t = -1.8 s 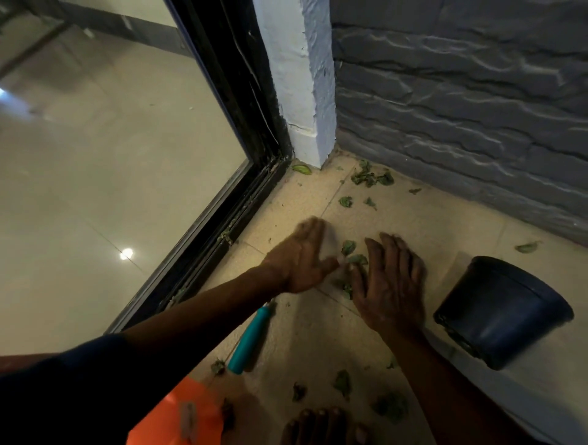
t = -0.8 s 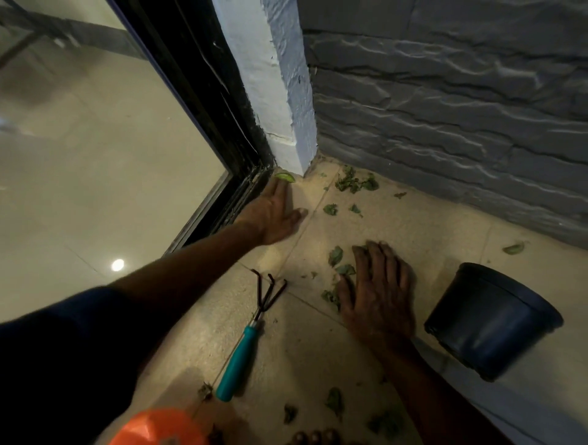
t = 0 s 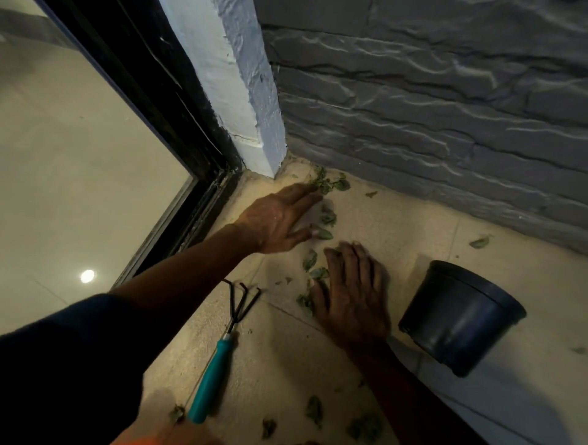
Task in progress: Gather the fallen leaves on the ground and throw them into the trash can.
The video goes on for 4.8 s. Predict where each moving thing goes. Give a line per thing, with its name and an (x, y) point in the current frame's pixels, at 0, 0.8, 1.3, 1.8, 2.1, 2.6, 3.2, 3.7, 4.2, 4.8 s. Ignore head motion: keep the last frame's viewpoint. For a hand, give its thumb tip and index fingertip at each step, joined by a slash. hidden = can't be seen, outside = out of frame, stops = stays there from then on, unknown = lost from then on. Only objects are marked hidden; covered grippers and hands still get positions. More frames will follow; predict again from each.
teal-handled hand rake: (224, 345) (224, 345) (224, 345) (224, 345) (224, 345) (217, 334) (245, 229) (239, 240) stops
small handful of fallen leaves: (314, 268) (319, 260) (321, 274) (338, 276) (314, 295) (314, 295) (314, 295) (331, 284) (288, 305) (345, 300)
left hand: (318, 230)/(319, 192) (342, 227)/(343, 206) (333, 246)/(359, 219) (348, 265)/(347, 230) (274, 302)/(274, 277) (233, 319)/(226, 317) (260, 232)/(257, 226) (327, 284)/(322, 243) (271, 298)/(265, 266) (300, 315)/(281, 263)
right hand: (320, 280)/(336, 250) (320, 278)/(335, 250) (327, 279)/(338, 262) (356, 264)/(374, 239) (337, 261)/(363, 241) (340, 264)/(361, 247) (343, 260)/(366, 242) (354, 242)/(377, 213) (281, 319)/(280, 276) (320, 259)/(331, 288)

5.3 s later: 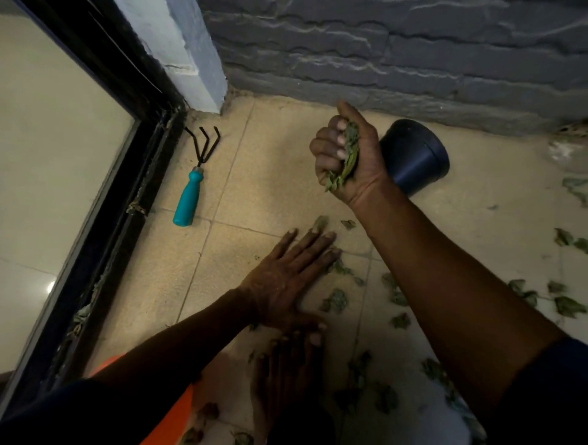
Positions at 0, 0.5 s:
small handful of fallen leaves: (345, 158) (379, 147)
left hand: (326, 323)/(335, 245) (364, 230)/(350, 196)
right hand: (336, 104)/(342, 130) (378, 88)/(380, 112)

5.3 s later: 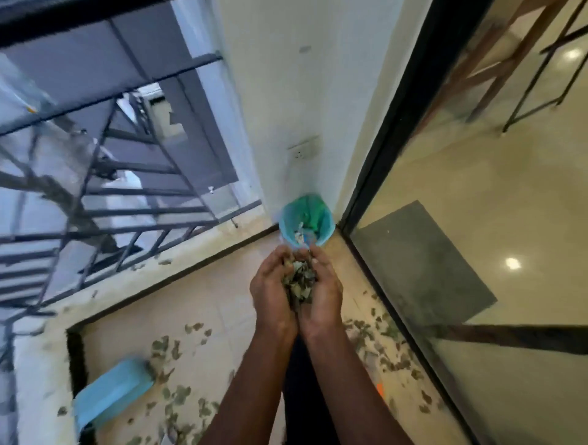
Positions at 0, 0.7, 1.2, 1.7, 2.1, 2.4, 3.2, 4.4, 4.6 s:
small handful of fallen leaves: (300, 280) (306, 227) (309, 204) hidden hidden hidden hidden hidden hidden

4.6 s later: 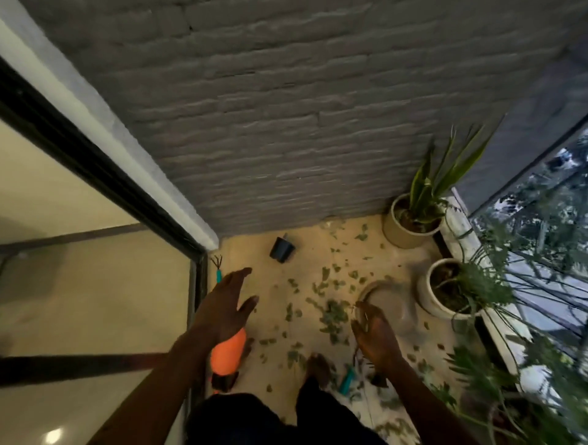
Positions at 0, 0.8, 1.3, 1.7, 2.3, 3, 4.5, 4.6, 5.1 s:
small black plastic pot: (282, 250) (282, 250) (282, 250) (265, 244) (257, 237) stops
left hand: (258, 296)/(250, 270) (285, 248)/(275, 232) (289, 259)/(274, 238) (270, 254)/(255, 237) (262, 252)/(245, 245) (305, 269)/(297, 258) (327, 257)/(323, 239) (334, 268)/(335, 250) (339, 261)/(347, 244)
right hand: (351, 323)/(357, 305) (319, 261)/(319, 250) (301, 249)/(299, 242) (286, 244)/(284, 236) (292, 263)/(291, 250) (311, 271)/(311, 258) (357, 257)/(375, 254) stops

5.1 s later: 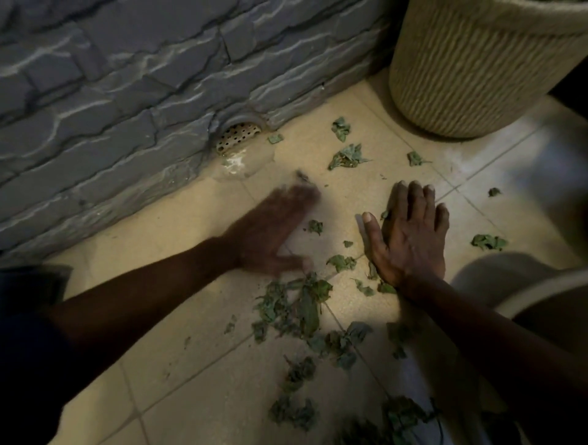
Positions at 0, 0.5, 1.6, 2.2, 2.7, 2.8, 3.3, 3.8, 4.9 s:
large handful of fallen leaves: (301, 307) (301, 307) (311, 306) (285, 309) (292, 292) (287, 297) (302, 317) (313, 296) hidden
left hand: (314, 259)/(314, 193) (342, 231)/(349, 176) (339, 279)/(360, 247) (218, 317)/(194, 275) (296, 294)/(292, 242) (296, 311)/(291, 250) (306, 335)/(297, 301) (299, 286)/(300, 284) unknown
right hand: (369, 215)/(405, 184) (370, 212)/(404, 183) (392, 213)/(411, 185) (309, 290)/(339, 246) (291, 298)/(311, 248) (289, 309)/(296, 254) (303, 325)/(314, 301) (326, 277)/(320, 299) unknown

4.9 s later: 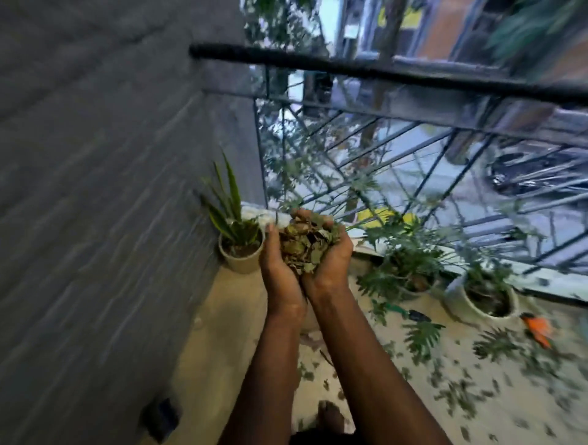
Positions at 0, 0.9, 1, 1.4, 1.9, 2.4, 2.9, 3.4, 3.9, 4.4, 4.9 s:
large handful of fallen leaves: (307, 245) (571, 353) outside outside outside outside outside outside outside stops
left hand: (275, 225)/(292, 222) outside outside outside outside outside unknown
right hand: (324, 223)/(304, 216) outside outside outside outside outside unknown

